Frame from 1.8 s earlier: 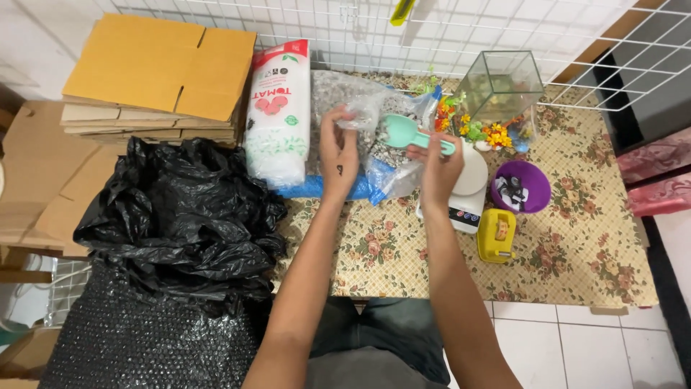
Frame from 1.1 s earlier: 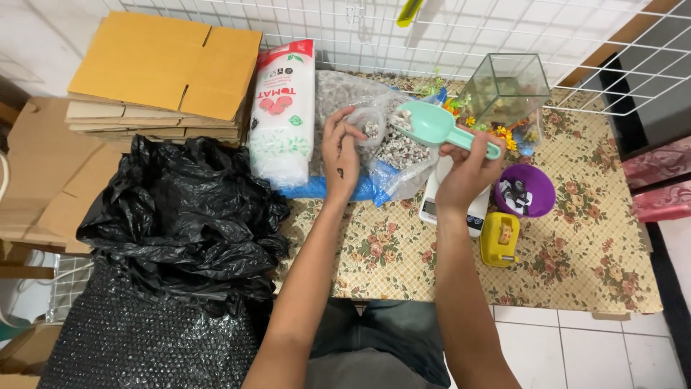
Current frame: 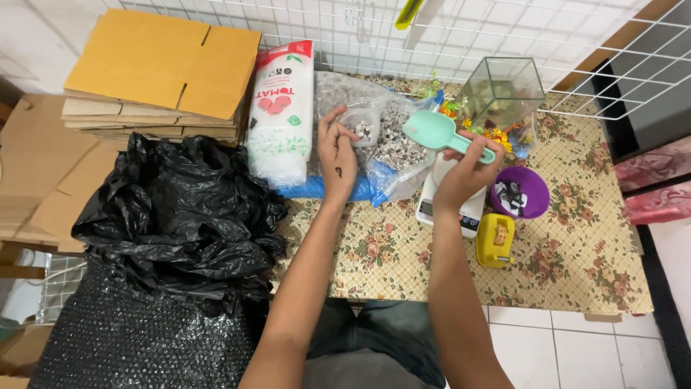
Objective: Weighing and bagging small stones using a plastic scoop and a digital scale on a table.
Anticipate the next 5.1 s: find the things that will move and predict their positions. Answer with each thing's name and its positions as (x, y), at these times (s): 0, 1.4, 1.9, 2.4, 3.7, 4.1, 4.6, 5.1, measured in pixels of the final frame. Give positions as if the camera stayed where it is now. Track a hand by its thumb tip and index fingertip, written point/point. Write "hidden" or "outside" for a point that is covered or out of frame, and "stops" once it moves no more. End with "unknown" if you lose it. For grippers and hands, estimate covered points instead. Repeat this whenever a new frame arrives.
mint green plastic scoop: (439, 133) (430, 130) (399, 129) (434, 138) (413, 128) (397, 132) (428, 140) (426, 154)
left hand: (343, 138)/(354, 144) (348, 133)/(362, 129) (347, 133)/(356, 136) (365, 126)/(356, 139) (350, 140)/(356, 104) (344, 137)/(352, 103) (398, 145)/(364, 105) (367, 133)/(363, 103)
right hand: (483, 139)/(474, 139) (478, 135)/(465, 138) (407, 142)/(407, 136) (452, 134)/(447, 137) (456, 129)/(443, 132) (411, 149)/(410, 144) (451, 130)/(453, 134) (440, 161)/(441, 143)

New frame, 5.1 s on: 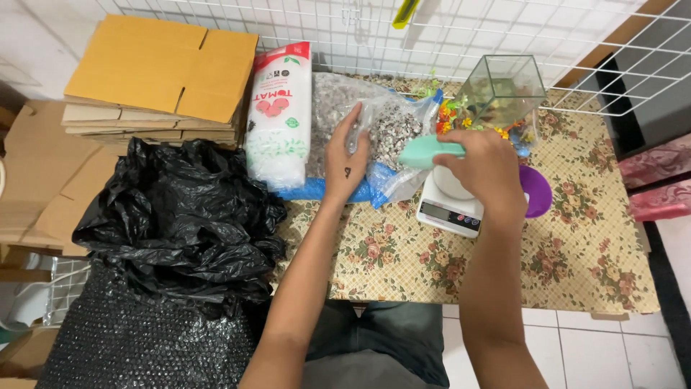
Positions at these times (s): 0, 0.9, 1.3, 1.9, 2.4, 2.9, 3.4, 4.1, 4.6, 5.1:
mint green plastic scoop: (425, 152) (408, 144) (436, 144) (409, 125) (400, 122) (399, 120) (397, 111) (419, 149) (417, 141) (445, 125)
left hand: (365, 132)/(361, 102) (347, 128)/(347, 99) (373, 135)/(358, 99) (379, 146)/(368, 100) (383, 139)/(364, 98) (380, 143)/(362, 98) (377, 144)/(359, 98) (369, 123)/(369, 123) (374, 126)/(368, 110) (362, 134)/(362, 103)
right hand: (439, 159)/(440, 141) (408, 158)/(416, 135) (440, 154)/(452, 138) (417, 143)/(428, 116) (412, 138)/(418, 116) (417, 136)/(409, 117) (417, 134)/(402, 119) (432, 158)/(434, 142) (427, 152)/(430, 138) (463, 142)/(467, 122)

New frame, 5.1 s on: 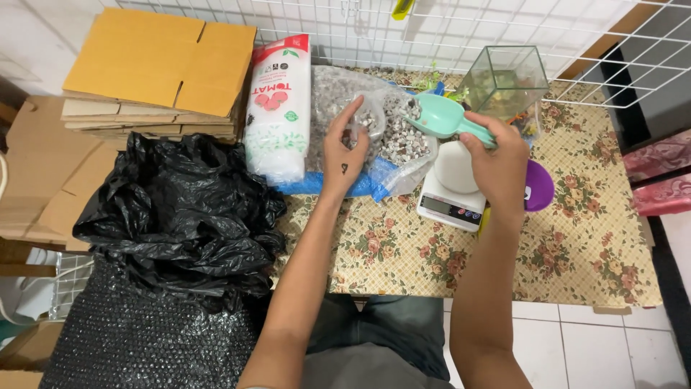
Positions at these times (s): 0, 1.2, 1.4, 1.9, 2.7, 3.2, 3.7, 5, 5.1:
mint green plastic scoop: (445, 118) (438, 128) (434, 145) (414, 139) (439, 133) (427, 119) (405, 114) (398, 107) (398, 105)
left hand: (361, 128)/(361, 96) (354, 124)/(363, 114) (358, 122)/(370, 111) (366, 126)/(361, 116) (372, 127)/(359, 101) (376, 129)/(364, 100) (376, 132)/(360, 96) stops
right hand: (463, 136)/(467, 115) (451, 135)/(453, 121) (448, 149)/(449, 136) (424, 144)/(424, 133) (450, 145)/(455, 132) (444, 132)/(446, 114) (417, 129)/(419, 111) (416, 131)/(399, 118) (419, 131)/(401, 118)

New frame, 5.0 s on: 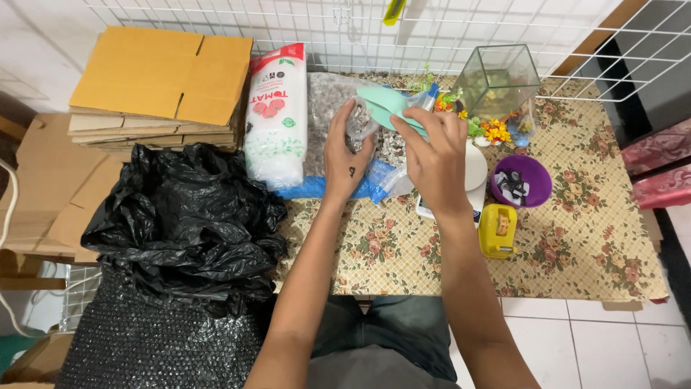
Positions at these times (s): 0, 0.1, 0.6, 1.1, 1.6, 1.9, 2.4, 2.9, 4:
mint green plastic scoop: (390, 109) (389, 107) (418, 127) (406, 149) (411, 149) (412, 156) (393, 162) (396, 137) (354, 114)
small clear plastic bag of stones: (361, 126) (360, 127) (354, 123) (336, 119) (346, 127) (337, 128) (349, 132) (320, 150) (335, 142)
left hand: (370, 134)/(353, 99) (370, 134)/(353, 100) (361, 132)/(346, 102) (338, 125)/(322, 100) (367, 147)/(358, 137) (340, 116)/(343, 107) (346, 104)/(360, 98) (277, 102)/(283, 88) (288, 103)/(293, 92)
right hand: (408, 132)/(391, 120) (412, 132)/(393, 120) (436, 132)/(438, 121) (416, 154)/(421, 138) (436, 141)/(433, 145) (440, 144)/(433, 148) (409, 155)/(401, 155) (416, 137)/(416, 136) (370, 131)/(373, 118)

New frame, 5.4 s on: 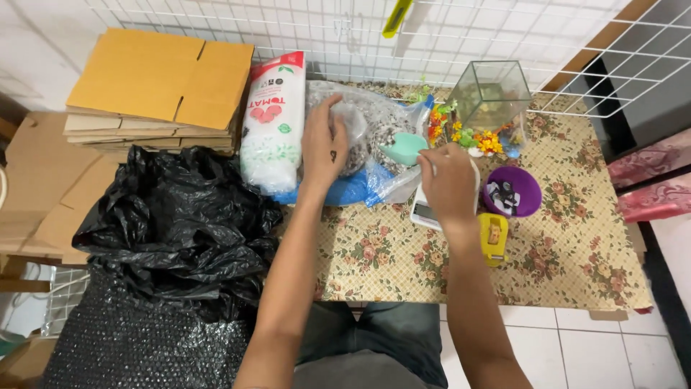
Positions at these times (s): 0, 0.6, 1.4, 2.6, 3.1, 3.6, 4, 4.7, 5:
mint green plastic scoop: (407, 149) (422, 158) (422, 158) (422, 158) (422, 158) (422, 158) (422, 158) (403, 146) (409, 143)
small clear plastic bag of stones: (348, 138) (389, 138) (551, 180) (524, 169) (486, 165) (467, 164) stops
left hand: (336, 114)/(340, 92) (386, 113)/(393, 96) (449, 237)/(459, 223) (418, 191)/(431, 184) (420, 195)/(436, 192) (422, 195)/(438, 190) (414, 184)/(427, 179) (377, 162)/(386, 156) (359, 158)/(365, 145)
right hand: (421, 158)/(420, 157) (397, 186)/(420, 129) (548, 191)/(543, 189) (524, 173)/(531, 164) (486, 168)/(485, 160) (490, 176)/(511, 147) (522, 172)/(527, 154) (406, 165)/(413, 147) (427, 166)/(412, 150)

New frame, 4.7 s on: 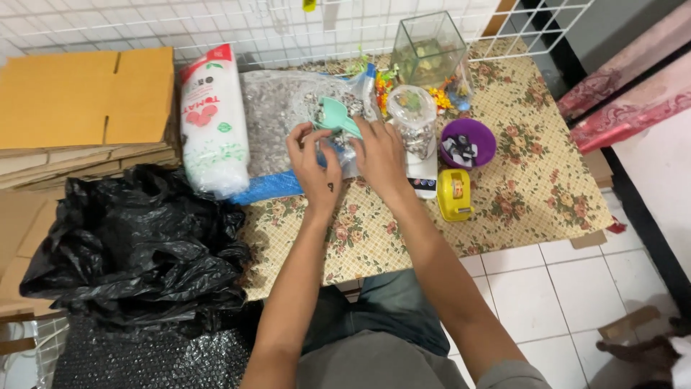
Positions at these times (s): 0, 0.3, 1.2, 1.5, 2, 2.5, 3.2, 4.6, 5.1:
mint green plastic scoop: (339, 117) (346, 113) (286, 131) stops
small clear plastic bag of stones: (413, 121) (413, 121) (413, 121) (413, 121) (409, 120) (383, 116) (375, 104) (392, 102) (405, 110)
left hand: (320, 139)/(327, 131) (301, 139)/(303, 125) (272, 153)/(287, 131) (334, 124)/(339, 109) (408, 126)/(387, 95) (394, 119)/(393, 119) (367, 117)/(366, 116) (398, 122)/(378, 99) (408, 140)/(397, 102)
right hand: (352, 137)/(354, 117) (371, 132)/(353, 119) (390, 138)/(397, 123) (436, 122)/(456, 104) (424, 117)/(424, 122) (393, 95)/(391, 88) (377, 97)/(380, 87) (404, 115)/(412, 95) (407, 112)/(416, 97)

